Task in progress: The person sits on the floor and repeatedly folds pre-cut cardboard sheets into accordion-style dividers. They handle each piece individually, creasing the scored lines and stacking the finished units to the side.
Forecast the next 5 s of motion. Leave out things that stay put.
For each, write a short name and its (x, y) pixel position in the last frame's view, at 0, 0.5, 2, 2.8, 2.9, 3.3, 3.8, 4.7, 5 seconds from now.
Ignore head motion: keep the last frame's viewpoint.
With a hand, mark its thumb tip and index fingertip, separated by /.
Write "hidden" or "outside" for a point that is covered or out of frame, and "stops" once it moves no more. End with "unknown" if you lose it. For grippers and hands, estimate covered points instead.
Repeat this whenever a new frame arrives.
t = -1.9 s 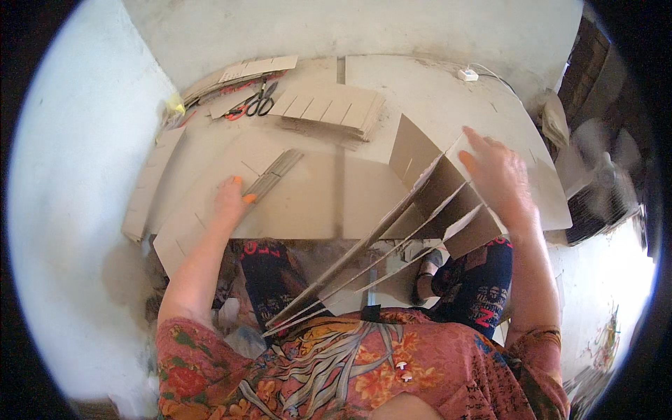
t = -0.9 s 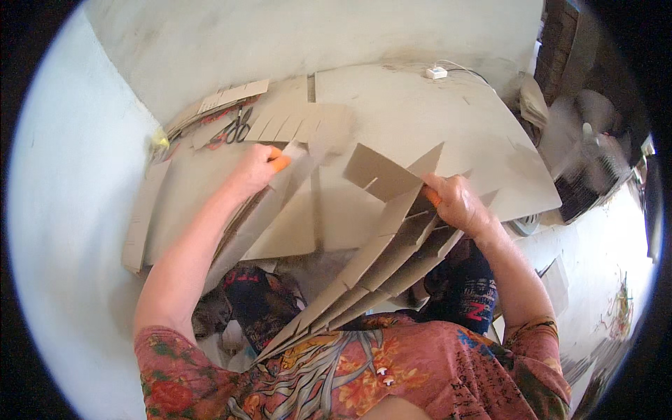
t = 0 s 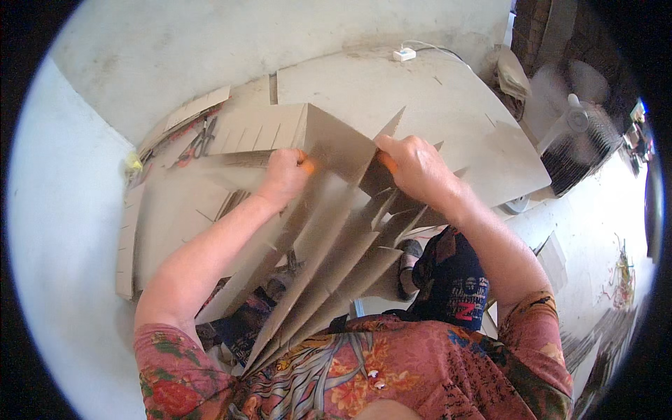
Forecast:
cardboard grid divider: (352, 231) (350, 222) (359, 190) (363, 192) (367, 198) (349, 205) (337, 208) (359, 192) (372, 197)
long slotted cardboard strip: (268, 241) (280, 228) (323, 182) (319, 186) (324, 185) (304, 199) (290, 203) (288, 197) (300, 200)
short slotted cardboard sheet: (260, 129) (260, 129) (316, 110) (419, 98) (423, 115) (417, 110) (401, 122) (382, 151) (401, 150)
left hand: (314, 162)/(309, 166) (308, 150)/(300, 154) (305, 152)/(306, 128) (335, 275)/(334, 250) (315, 251)/(309, 225) (253, 239)/(252, 230) (240, 236)/(240, 230) (379, 232)/(388, 211) (385, 215)/(383, 189)
right hand: (387, 156)/(385, 152) (381, 145)/(380, 143) (407, 103)/(392, 108) (486, 145)/(484, 134) (486, 155)/(483, 145) (476, 157)/(472, 149) (464, 154)/(460, 151) (436, 177)/(435, 172) (457, 196)/(464, 166)

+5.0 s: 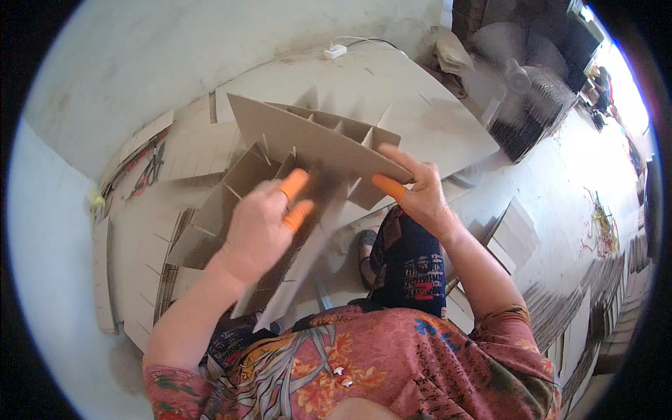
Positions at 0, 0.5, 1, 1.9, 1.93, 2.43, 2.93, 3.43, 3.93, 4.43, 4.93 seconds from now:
cardboard grid divider: (294, 194) (299, 193) (305, 200) (291, 191) (287, 190) (287, 170) (287, 170) (287, 170) (298, 182) (304, 177) (301, 164)
long slotted cardboard strip: (223, 208) (225, 206) (221, 200) (229, 187) (228, 184) (230, 172) (230, 172) (230, 172) (243, 176) (252, 179) (259, 167)
short slotted cardboard sheet: (315, 145) (312, 155) (322, 157) (326, 158) (326, 152) (331, 133) (331, 133) (331, 133) (332, 134) (327, 132) (334, 121)
short slotted cardboard sheet: (200, 151) (200, 151) (200, 151) (200, 151) (194, 153) (201, 145) (291, 101) (291, 150) (290, 158) (292, 168) (317, 164)
left hand: (306, 208)/(300, 185) (310, 206)/(309, 190) (284, 193)/(274, 187) (219, 177)/(215, 164) (218, 180)/(212, 163) (194, 146)/(194, 144) (247, 137)/(239, 112) (239, 142)/(238, 144) (258, 182)/(246, 162) (239, 190)/(238, 180) (217, 182)/(206, 166)
right hand: (379, 178)/(380, 147) (380, 185)/(359, 149) (393, 188)/(364, 148) (382, 172)/(358, 148) (382, 169)/(357, 144) (374, 147)/(367, 112) (380, 125)/(369, 120) (361, 184)/(366, 183) (363, 193)/(344, 151) (365, 187)/(335, 156) (373, 175)/(350, 154)

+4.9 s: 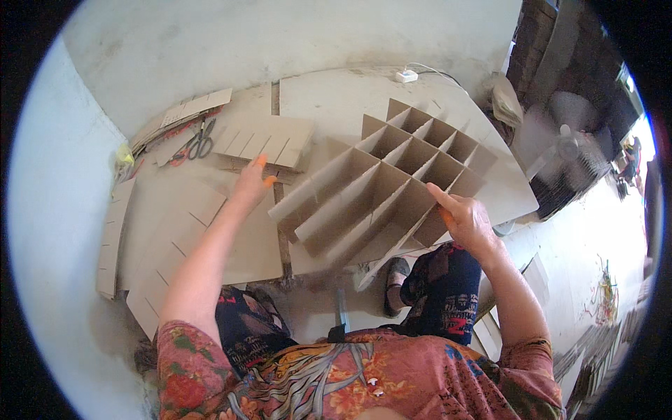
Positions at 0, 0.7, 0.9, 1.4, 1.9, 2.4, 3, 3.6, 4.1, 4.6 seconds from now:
cardboard grid divider: (383, 184) (394, 201) (394, 201) (394, 201) (394, 201) (394, 201) (389, 189) (395, 184) (402, 183) (397, 192)
short slotted cardboard sheet: (262, 140) (267, 123) (347, 153) (387, 174) (369, 185) (382, 196) (383, 185) (387, 185) (394, 190) (374, 202)
left hand: (273, 176)/(265, 156) (262, 147)/(267, 132) (333, 218)/(349, 196) (294, 128)/(293, 117) (292, 141)/(293, 136) (286, 164)/(287, 156) (363, 210)/(374, 201) (377, 194)/(390, 192) (398, 193)/(403, 184) (338, 256)/(344, 248)
right hand: (444, 211)/(430, 186) (431, 191)/(442, 162) (430, 170)/(413, 165) (451, 219)/(449, 203) (433, 231)/(428, 223) (427, 235)/(426, 227) (448, 227)/(440, 216) (436, 240)/(434, 224) (439, 243)/(434, 230) (426, 246)/(425, 237)

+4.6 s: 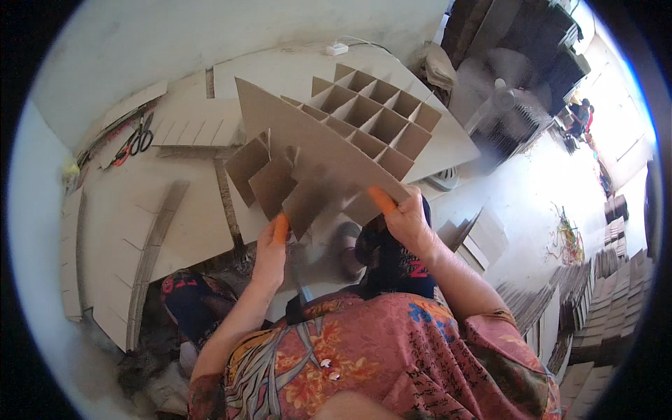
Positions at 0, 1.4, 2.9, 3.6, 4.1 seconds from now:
cardboard grid divider: (336, 147) (354, 144) (463, 263) (456, 273) (456, 266)
left hand: (288, 219)/(292, 212) (347, 225)/(342, 192) (491, 267)/(483, 213) (440, 226)/(432, 214) (418, 261)/(418, 239)
right hand: (372, 192)/(370, 184) (349, 154)/(363, 140) (451, 272)/(471, 272) (452, 290)/(443, 295) (449, 290)/(448, 298)

